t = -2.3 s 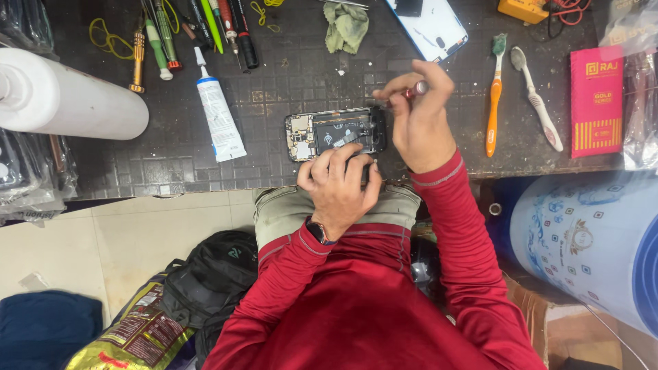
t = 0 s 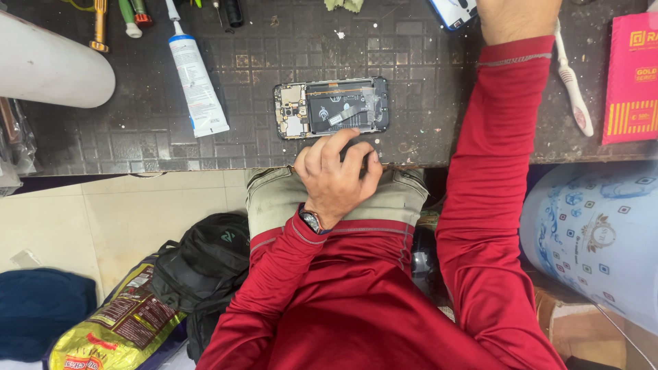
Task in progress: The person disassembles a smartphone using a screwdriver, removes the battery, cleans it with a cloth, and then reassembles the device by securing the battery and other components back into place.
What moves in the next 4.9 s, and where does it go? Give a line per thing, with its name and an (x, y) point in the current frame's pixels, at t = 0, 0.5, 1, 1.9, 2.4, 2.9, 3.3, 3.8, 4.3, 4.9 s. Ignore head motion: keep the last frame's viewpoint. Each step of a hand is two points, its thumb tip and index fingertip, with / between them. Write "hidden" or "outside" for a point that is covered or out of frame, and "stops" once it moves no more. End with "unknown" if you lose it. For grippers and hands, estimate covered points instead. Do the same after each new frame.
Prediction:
red precision screwdriver: hidden hidden (497, 6) (410, 256) (408, 251) (474, 295) (466, 260) (452, 274) (451, 284) (453, 284)
left hand: (372, 152)/(367, 147) (385, 175)/(377, 166) (378, 189)/(371, 179) (378, 232)/(386, 239) (370, 241)/(377, 246) (350, 214)/(356, 231) (366, 220)/(377, 234) (368, 225)/(386, 235) (370, 230)/(387, 235) (375, 237)/(388, 236)

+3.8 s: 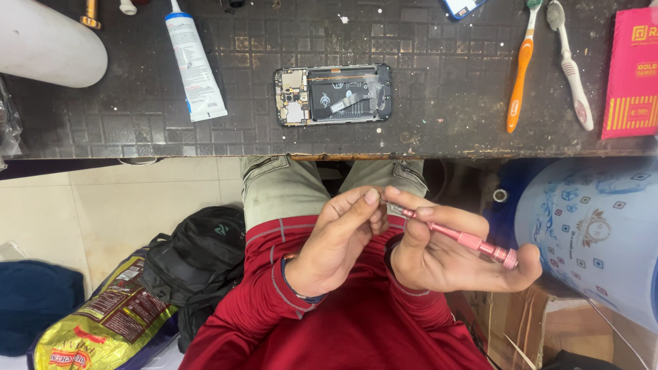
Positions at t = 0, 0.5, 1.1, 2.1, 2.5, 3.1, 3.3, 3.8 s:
red precision screwdriver: (458, 235) (455, 247) (457, 247) (430, 120) (422, 122) (396, 135) (402, 140) (416, 139)
left hand: (370, 193)/(387, 204) (371, 199)/(388, 205) (376, 207)/(389, 206) (340, 186)/(362, 192) (339, 187)/(361, 194) (335, 194)/(352, 201) (334, 195)/(351, 202) (333, 200)/(349, 206)
right hand: (419, 218)/(526, 249) (421, 230)/(521, 266) (409, 220)/(524, 268) (398, 124)/(476, 100) (389, 128)/(452, 107) (391, 141)/(404, 129) (403, 152)/(419, 135) (397, 146)/(433, 132)

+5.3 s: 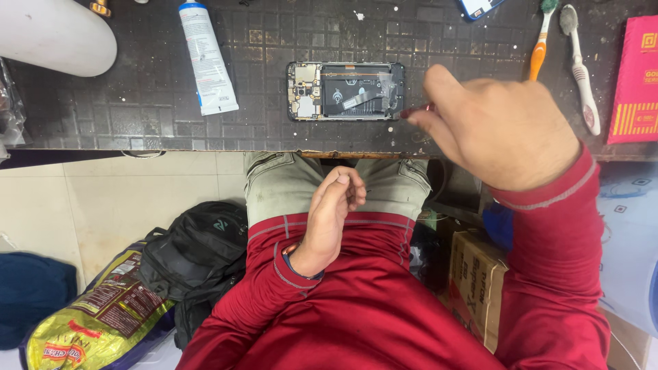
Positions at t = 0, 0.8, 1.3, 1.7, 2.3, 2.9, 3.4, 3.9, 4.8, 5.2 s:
red precision screwdriver: (419, 110) (416, 117) (415, 120) (444, 116) (441, 115) (396, 135) (395, 134) (399, 146) (427, 144) (418, 129)
right hand: (416, 115)/(446, 95) (412, 125)/(445, 107) (416, 129)/(441, 113) (427, 119)/(468, 104) (426, 120)/(466, 105) (398, 148)/(419, 177) (398, 146)/(413, 170) (396, 148)/(402, 176) (413, 135)/(456, 146) (405, 124)/(454, 121)

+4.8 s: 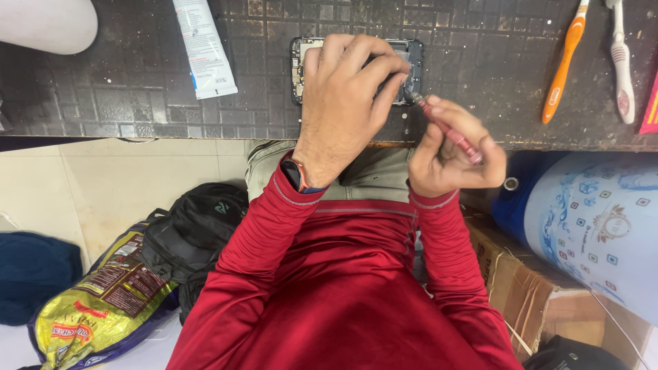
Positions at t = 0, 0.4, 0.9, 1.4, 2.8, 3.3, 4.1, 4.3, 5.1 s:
red precision screwdriver: (449, 131) (441, 113) (422, 83) (437, 38) (439, 51) (426, 54) (416, 53) (416, 56) hidden
left hand: (401, 78)/(400, 69) (399, 76)/(398, 65) (393, 78)/(395, 64) (396, 76)/(395, 64) (391, 82)/(395, 70) (385, 83)/(388, 69) (384, 93)/(387, 74) (391, 92)/(384, 76) (369, 74)/(360, 69)
right hand: (433, 119)/(484, 134) (424, 107)/(486, 105) (416, 82)/(439, 46) (434, 40)/(463, 2) (443, 46)/(476, 13) (423, 66)/(442, 32) (434, 28)/(439, 19) (436, 30)/(451, 16) (512, 18)/outside

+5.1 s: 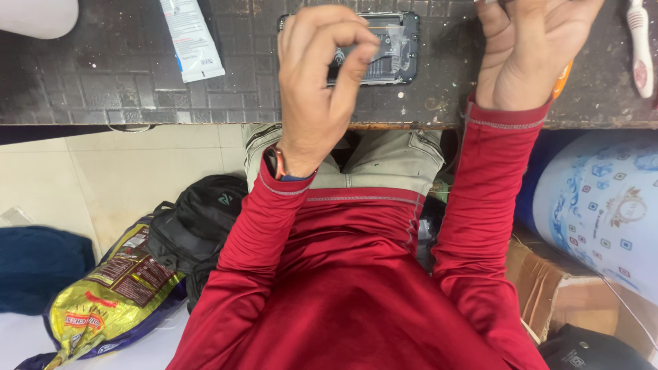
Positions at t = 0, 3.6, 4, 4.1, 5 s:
left hand: (373, 45)/(363, 41) (329, 77)/(327, 79) (329, 77)/(326, 79) (331, 75)/(325, 76) (405, 194)/(396, 191)

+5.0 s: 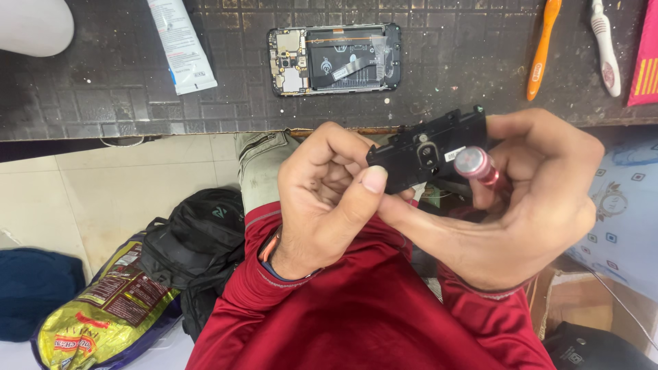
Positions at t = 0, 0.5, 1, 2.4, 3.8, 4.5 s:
red precision screwdriver: (481, 170) (456, 183) (383, 175) hidden outside outside
black phone camera cover plate: (428, 151) (416, 147) (367, 191) (276, 91) (308, 19) (297, 14)
left hand: (375, 173)/(369, 172) (370, 178)/(361, 167) (369, 197)/(363, 155) (247, 75)/(255, 47) outside outside
right hand: (382, 183)/(505, 133) (377, 196)/(483, 118) (399, 215)/(358, 154) outside outside outside

